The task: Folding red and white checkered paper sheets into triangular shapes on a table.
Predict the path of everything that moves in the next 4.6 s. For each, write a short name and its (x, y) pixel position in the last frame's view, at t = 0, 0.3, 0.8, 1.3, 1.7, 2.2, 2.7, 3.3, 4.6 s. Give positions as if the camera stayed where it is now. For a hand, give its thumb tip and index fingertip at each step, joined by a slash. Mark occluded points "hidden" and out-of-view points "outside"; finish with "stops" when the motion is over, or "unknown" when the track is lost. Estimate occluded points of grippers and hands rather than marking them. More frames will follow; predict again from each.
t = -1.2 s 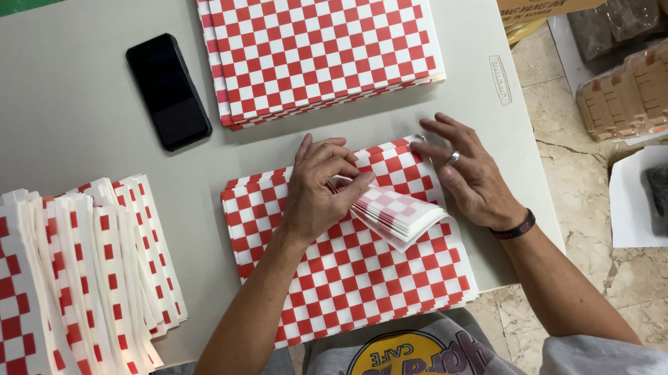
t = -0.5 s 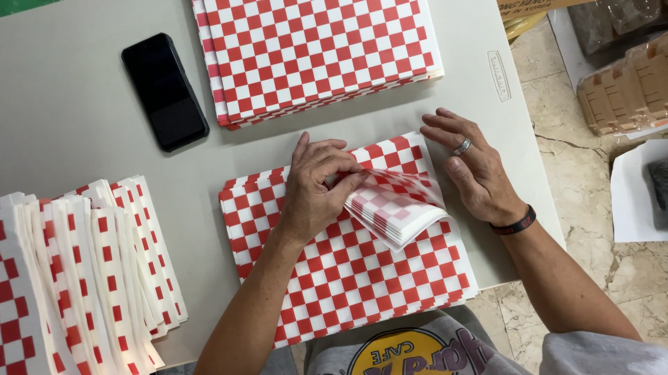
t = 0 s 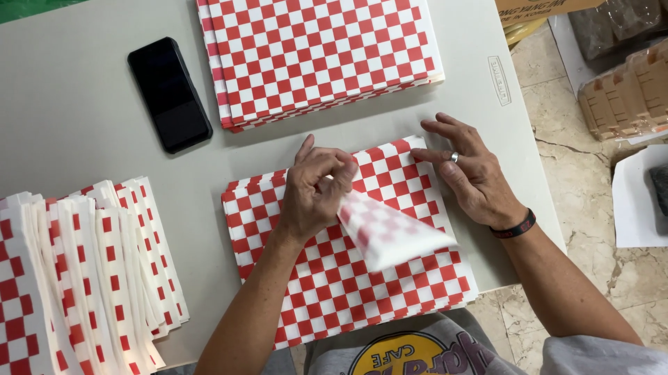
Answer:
bunch of red and white checkered paper sheets: (386, 229) (390, 216) (387, 215) (390, 220) stops
left hand: (356, 172)/(347, 186) (369, 179)/(355, 193) (373, 184)/(362, 173) (366, 184)/(361, 182) (365, 177)/(351, 194) (371, 181)/(358, 167) (373, 180)/(355, 193) (373, 176)/(352, 193) (365, 183)/(371, 175)
right hand: (447, 162)/(414, 150) (433, 169)/(406, 156) (457, 162)/(429, 126) (455, 162)/(423, 134) (433, 168)/(408, 155) (453, 160)/(420, 136) (429, 168)/(407, 155) (434, 165)/(411, 153) (431, 168)/(434, 175)

